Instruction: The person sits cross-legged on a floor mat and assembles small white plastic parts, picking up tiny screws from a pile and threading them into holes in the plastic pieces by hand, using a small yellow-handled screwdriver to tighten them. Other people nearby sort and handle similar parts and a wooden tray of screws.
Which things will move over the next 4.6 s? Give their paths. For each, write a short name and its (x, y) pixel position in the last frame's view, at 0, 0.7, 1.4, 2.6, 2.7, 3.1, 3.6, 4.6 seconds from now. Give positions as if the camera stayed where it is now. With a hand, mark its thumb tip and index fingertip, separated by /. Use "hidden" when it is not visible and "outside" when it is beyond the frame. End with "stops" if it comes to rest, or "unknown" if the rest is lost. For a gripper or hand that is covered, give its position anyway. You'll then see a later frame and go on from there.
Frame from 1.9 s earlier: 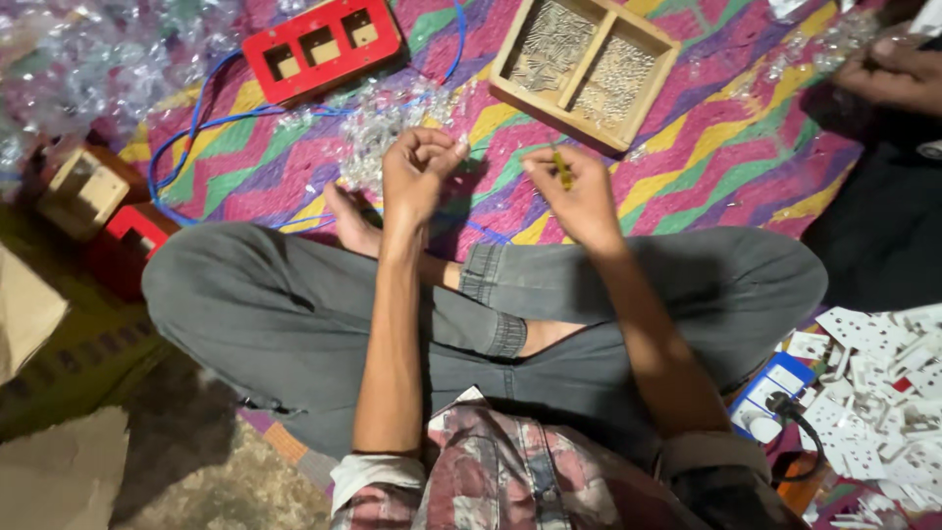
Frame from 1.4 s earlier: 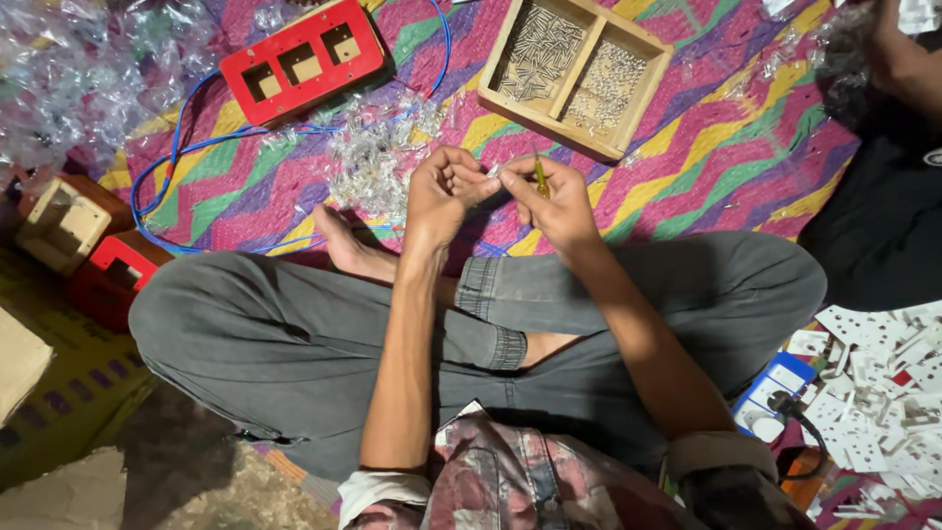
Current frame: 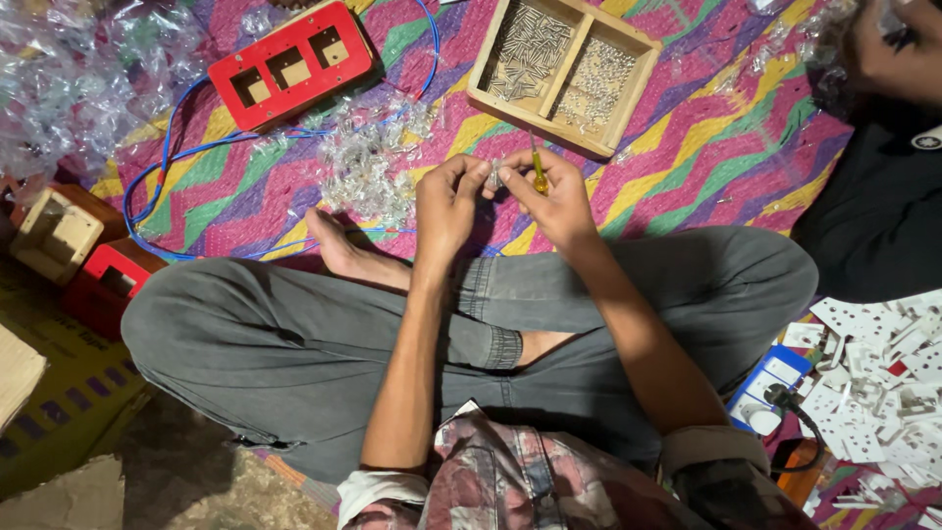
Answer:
small clear plastic part: (493, 177) (493, 173) (497, 165) (512, 168) (513, 168) (532, 163) (499, 165) (492, 178)
left hand: (484, 163)/(491, 176) (482, 160)/(478, 158) (495, 161)/(491, 162) (503, 181)/(507, 162) (511, 173)/(514, 153) (520, 166)/(532, 148) (494, 164)/(492, 154) (473, 171)/(475, 168)
right hand: (504, 177)/(503, 169) (507, 170)/(503, 165) (510, 162)/(501, 156) (515, 178)/(514, 176) (519, 173)/(520, 170) (543, 168)/(547, 166) (530, 164)/(524, 148) (517, 173)/(528, 166)

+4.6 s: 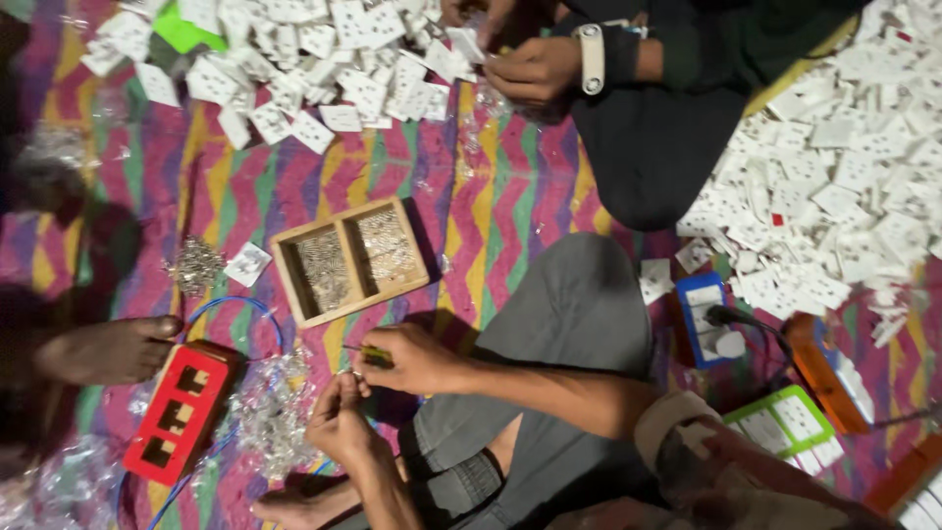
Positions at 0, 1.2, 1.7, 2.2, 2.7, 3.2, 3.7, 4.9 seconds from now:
small yellow-handled screwdriver: (374, 355) (373, 375) (390, 341) (386, 359) (386, 373) (382, 346) (379, 354) (373, 364)
right hand: (358, 370)/(366, 356) (355, 386)/(357, 376) (361, 362)/(363, 355) (366, 370)/(365, 373) (369, 372)/(365, 379) (361, 376)/(362, 360) (361, 378)/(366, 364) (360, 377)/(357, 365)

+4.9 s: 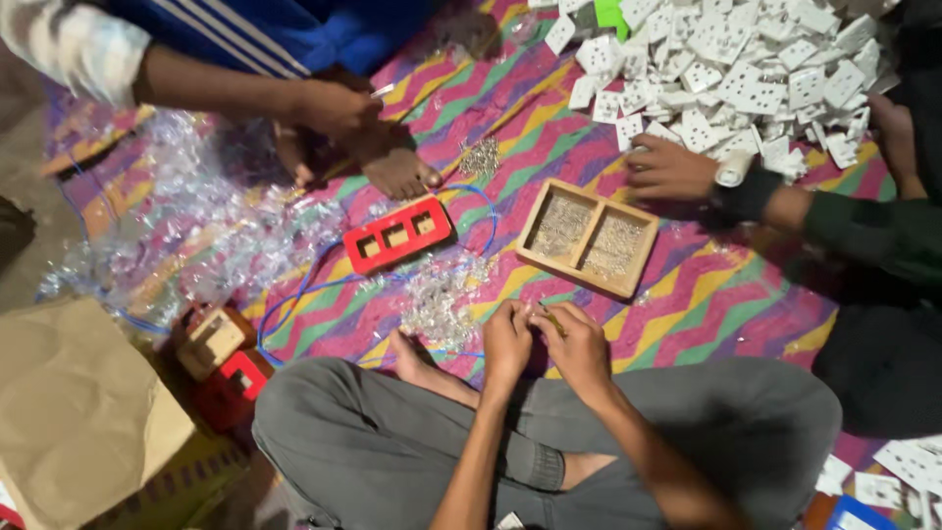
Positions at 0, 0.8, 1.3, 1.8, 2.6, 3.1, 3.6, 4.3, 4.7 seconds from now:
small yellow-handled screwdriver: (552, 319) (559, 311) (565, 314) (571, 316) (561, 308) (563, 307) (723, 309) (616, 295) (594, 310)
left hand: (524, 305)/(523, 311) (521, 311)/(529, 324) (512, 320)/(515, 329) (516, 317)/(518, 321) (508, 303)/(504, 315) (394, 283)/(377, 289) (462, 314)/(434, 289) (473, 302)/(467, 300) (487, 311)/(483, 312)
right hand: (537, 319)/(541, 310) (549, 320)/(550, 309) (546, 333)/(544, 317) (550, 311)/(548, 308) (571, 335)/(569, 323) (557, 327)/(569, 306) (709, 279)/(790, 253) (588, 299)/(582, 280) (565, 313)/(558, 304)

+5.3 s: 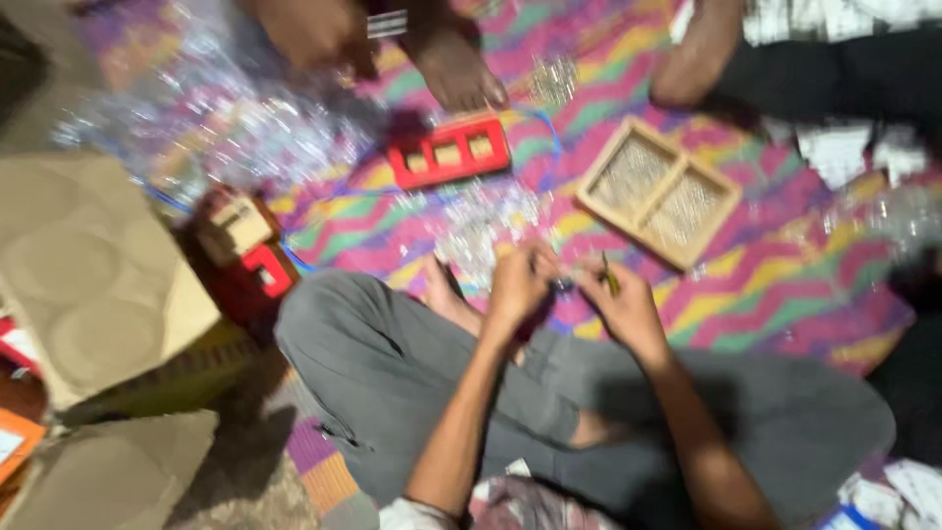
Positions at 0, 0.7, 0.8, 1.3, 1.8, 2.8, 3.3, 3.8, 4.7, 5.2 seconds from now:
small yellow-handled screwdriver: (609, 280) (629, 265) (626, 265) (621, 275) hidden hidden (630, 276) (620, 284) (624, 290) (631, 284)
small clear plastic part: (562, 274) (590, 259) (586, 259) (583, 260) (579, 261) (598, 278) (590, 265) (584, 274) (586, 269) (595, 272)
left hand: (546, 265)/(550, 259) (587, 263)/(578, 260) (584, 260)/(582, 256) (577, 267)/(570, 264) (565, 257)/(564, 252) (579, 274)/(584, 265) (583, 271)/(581, 264) (579, 266)/(579, 266) (580, 260)/(580, 259) (587, 265)/(586, 267)
right hand: (581, 276)/(579, 265) (592, 268)/(596, 263) (593, 270)/(595, 255) (600, 266)/(596, 276) (601, 280)/(591, 260) (681, 239)/(685, 231) (603, 273)/(597, 261) (594, 274)/(599, 275) (598, 278)/(602, 274) (611, 271)/(613, 269)

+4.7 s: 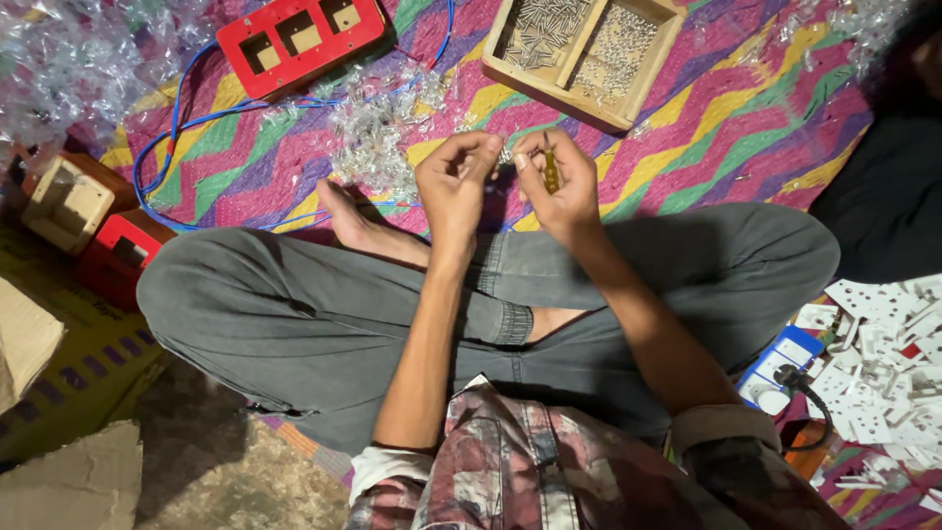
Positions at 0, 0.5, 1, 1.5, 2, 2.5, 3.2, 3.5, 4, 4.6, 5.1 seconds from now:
small yellow-handled screwdriver: (551, 169) (558, 159) (563, 165) (566, 175) (612, 137) (557, 147) (532, 157) stops
left hand: (494, 142)/(494, 140) (505, 147)/(504, 149) (503, 149)/(507, 151) (500, 148)/(503, 145) (451, 130)/(447, 133) (396, 121)/(385, 112) (481, 152)/(479, 145) (486, 156)/(485, 150) (478, 152)/(474, 155) (482, 149)/(478, 149) (486, 155)/(477, 150)
right hand: (518, 160)/(522, 155) (533, 148)/(535, 145) (537, 149)/(535, 146) (569, 135)/(569, 133) (586, 121)/(589, 121) (531, 136)/(533, 133) (511, 150)/(515, 140) (507, 154)/(509, 137) (495, 157)/(489, 153) (495, 157)/(489, 153) (510, 161)/(504, 149)

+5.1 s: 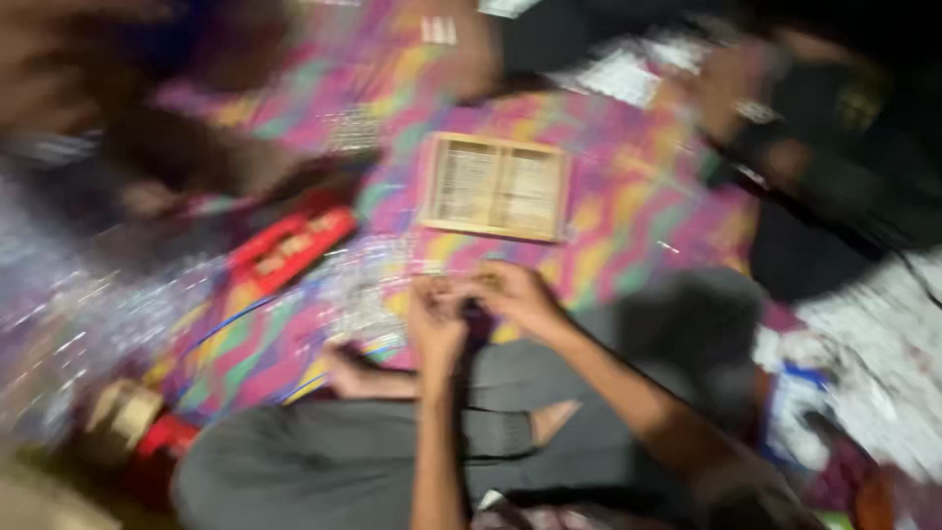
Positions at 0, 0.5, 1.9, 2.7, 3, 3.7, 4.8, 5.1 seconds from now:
small yellow-handled screwdriver: (488, 281) (494, 280) (509, 263) (505, 266) (500, 271) (490, 251) hidden hidden
left hand: (452, 290)/(443, 289) (456, 288)/(445, 289) (433, 277)/(412, 277) (462, 274)/(455, 271) (476, 287)/(462, 277) (453, 268)/(456, 268) (448, 280)/(446, 271) (449, 291)/(454, 274)
right hand: (472, 290)/(465, 281) (475, 282)/(471, 279) (494, 266)/(497, 267) (483, 276)/(480, 259) (478, 281)/(477, 274) (485, 258)/(470, 260) (475, 288)/(471, 288) (477, 281)/(476, 279)

